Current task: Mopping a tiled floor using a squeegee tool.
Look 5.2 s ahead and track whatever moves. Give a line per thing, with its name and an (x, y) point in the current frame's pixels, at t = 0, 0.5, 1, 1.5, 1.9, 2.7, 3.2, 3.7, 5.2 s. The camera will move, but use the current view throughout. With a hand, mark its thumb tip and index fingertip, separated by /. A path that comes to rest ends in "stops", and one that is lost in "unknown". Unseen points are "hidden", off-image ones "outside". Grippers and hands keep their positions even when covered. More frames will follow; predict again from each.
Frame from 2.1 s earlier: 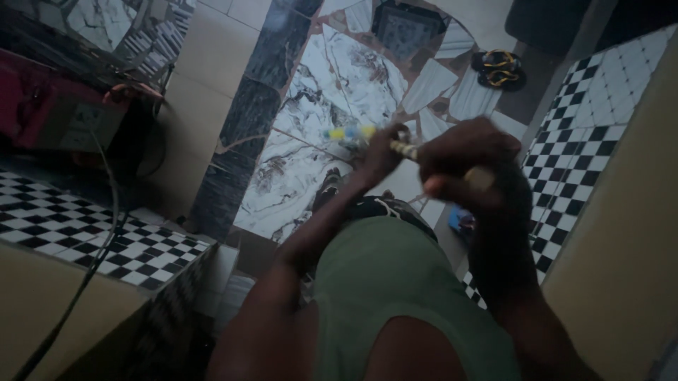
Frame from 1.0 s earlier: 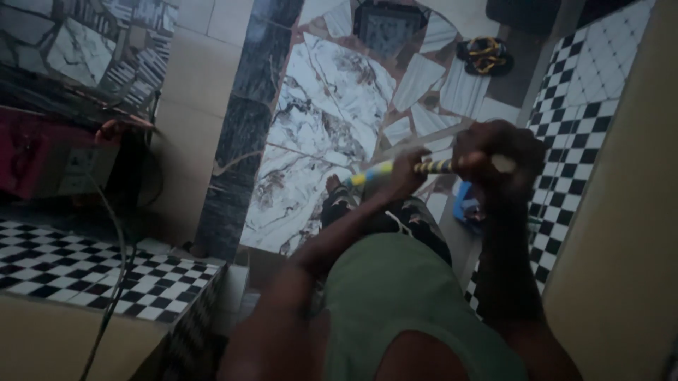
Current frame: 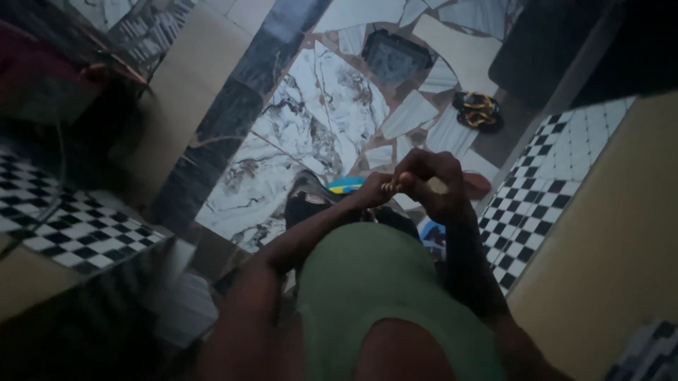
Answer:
yellow and blue squeegee with striped handle: (389, 187) (396, 198) (367, 173) (334, 167) (324, 181) (319, 181) (315, 153) (337, 157) (302, 154)
left hand: (398, 188)/(399, 185) (398, 199)/(396, 194) (370, 173)/(373, 167) (356, 160)/(350, 156) (342, 186)/(342, 182) (340, 184)/(346, 168) (331, 151)/(345, 138) (344, 149)/(347, 137) (319, 159)/(318, 151)
right hand: (402, 178)/(400, 179) (418, 208)/(415, 205) (372, 191)/(380, 188) (333, 219)/(349, 210) (318, 189)/(327, 187) (315, 205)/(320, 193) (300, 174)/(308, 172) (358, 217)/(365, 210) (334, 161)/(337, 175)

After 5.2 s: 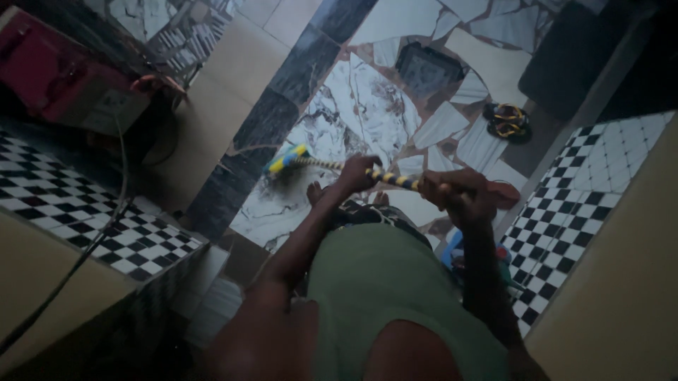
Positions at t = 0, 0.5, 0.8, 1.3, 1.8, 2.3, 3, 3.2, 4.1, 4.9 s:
yellow and blue squeegee with striped handle: (378, 175) (379, 160) (355, 165) (413, 157) (444, 193) (423, 180) (390, 175) (395, 158) (435, 139) (466, 153)
left hand: (380, 178)/(379, 170) (381, 147)/(379, 138) (357, 158)/(354, 151) (415, 159)/(417, 154) (443, 207)/(439, 204) (423, 183)/(429, 178) (394, 184)/(400, 182) (406, 161)/(406, 155) (436, 136)/(428, 123) (454, 159)/(458, 156)
right hand: (446, 186)/(438, 199) (452, 188)/(446, 205) (413, 168)/(410, 182) (476, 176)/(472, 196) (491, 170)/(484, 189) (476, 224)/(470, 228) (410, 175)/(410, 194) (414, 177)/(415, 179) (500, 145)/(494, 158) (514, 158)/(502, 160)

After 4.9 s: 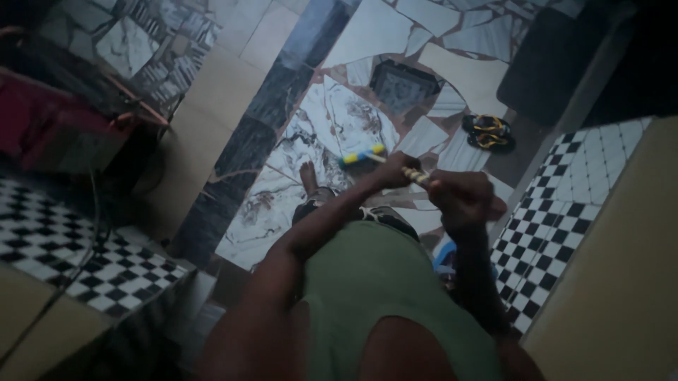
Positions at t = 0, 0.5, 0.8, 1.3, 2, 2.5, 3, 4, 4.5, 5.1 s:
yellow and blue squeegee with striped handle: (413, 175) (425, 167) (428, 164) (392, 127) (410, 121) (381, 122) (352, 147) (327, 145) (351, 135) (379, 161)
left hand: (414, 177)/(418, 174) (431, 182)/(429, 176) (441, 186)/(434, 182) (396, 141)/(400, 137) (425, 134)/(421, 131) (392, 136)/(392, 128) (372, 161)/(368, 160) (357, 157)/(354, 158) (380, 143)/(378, 135) (387, 179)/(390, 176)
right hand: (436, 184)/(431, 185) (500, 185)/(480, 184) (436, 126)/(435, 137) (412, 120)/(409, 135) (466, 127)/(448, 144) (407, 137)/(405, 142) (357, 143)/(367, 153) (301, 142)/(321, 153) (342, 161)/(354, 150) (381, 143)/(388, 151)

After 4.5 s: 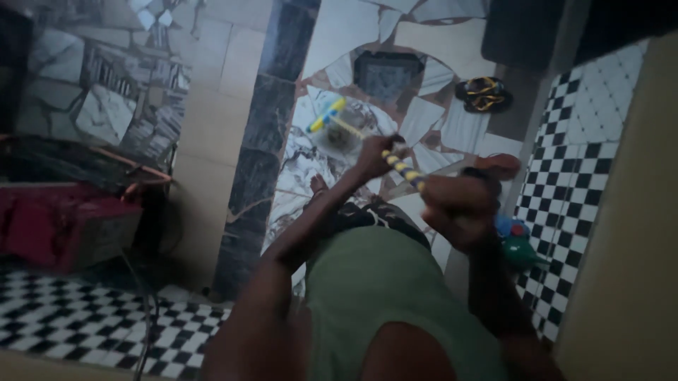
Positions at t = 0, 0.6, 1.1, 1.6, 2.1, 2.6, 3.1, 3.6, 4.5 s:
yellow and blue squeegee with striped handle: (392, 160) (418, 173) (403, 138) (406, 146) (481, 157) (531, 194) (527, 186) (513, 183) (540, 175)
left hand: (406, 150)/(402, 142) (418, 182)/(419, 177) (413, 143)/(411, 141) (417, 162)/(414, 161) (479, 159)/(474, 156) (521, 196)/(516, 189) (511, 184)/(504, 179) (509, 191)/(509, 182) (505, 177)/(507, 175)
right hand: (426, 210)/(432, 193) (438, 168)/(446, 173) (436, 153)/(434, 165) (418, 122)/(416, 125) (575, 196)/(551, 187) (587, 186)/(593, 192) (622, 249)/(594, 239) (556, 192)/(550, 194) (585, 163)/(574, 163)

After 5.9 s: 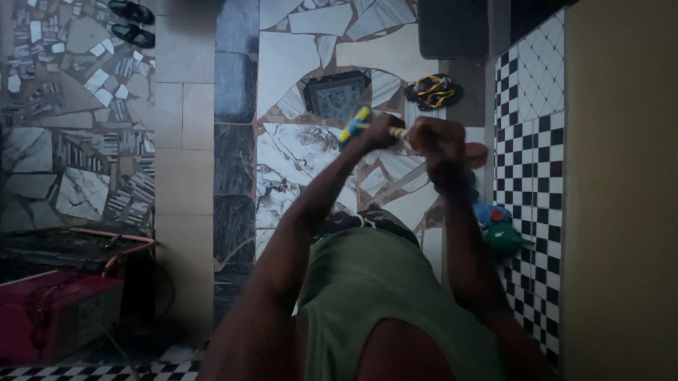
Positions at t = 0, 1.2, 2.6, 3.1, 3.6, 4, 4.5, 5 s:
yellow and blue squeegee with striped handle: (396, 132) (344, 94) (387, 190) (405, 219) (445, 260) (441, 267) (443, 307) (448, 370)
left hand: (398, 137)/(400, 133) (356, 106)/(354, 103) (396, 183)/(390, 179) (406, 217)/(408, 210) (450, 238)/(436, 236) (434, 258)/(433, 252) (447, 272)/(437, 269) (436, 328)/(440, 323)
right hand: (419, 136)/(421, 142) (358, 90)/(356, 88) (460, 256)/(461, 254) (430, 238)/(429, 227) outside/(540, 371) (474, 305)/(468, 296) outside outside

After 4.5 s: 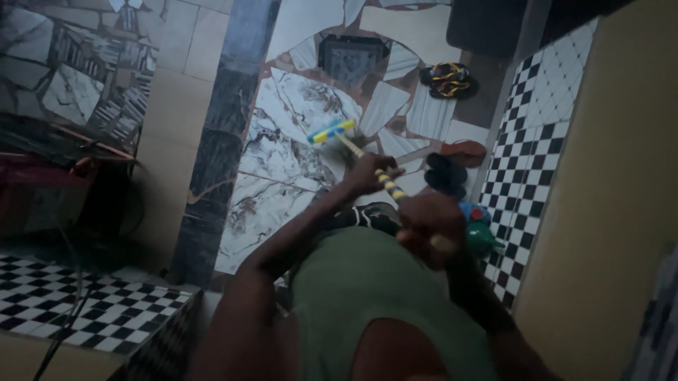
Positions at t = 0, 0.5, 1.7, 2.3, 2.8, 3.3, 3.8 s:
yellow and blue squeegee with striped handle: (383, 178) (378, 247) (408, 317) (466, 372) (454, 376) outside (416, 372)
left hand: (400, 170)/(392, 171) (381, 232)/(386, 228) (418, 280)/(414, 274) (464, 341)/(456, 337) (458, 339)/(447, 332) (421, 347)/(417, 337) (424, 370)/(422, 357)
right hand: (397, 235)/(416, 234) (397, 286)/(400, 288) outside outside outside outside outside

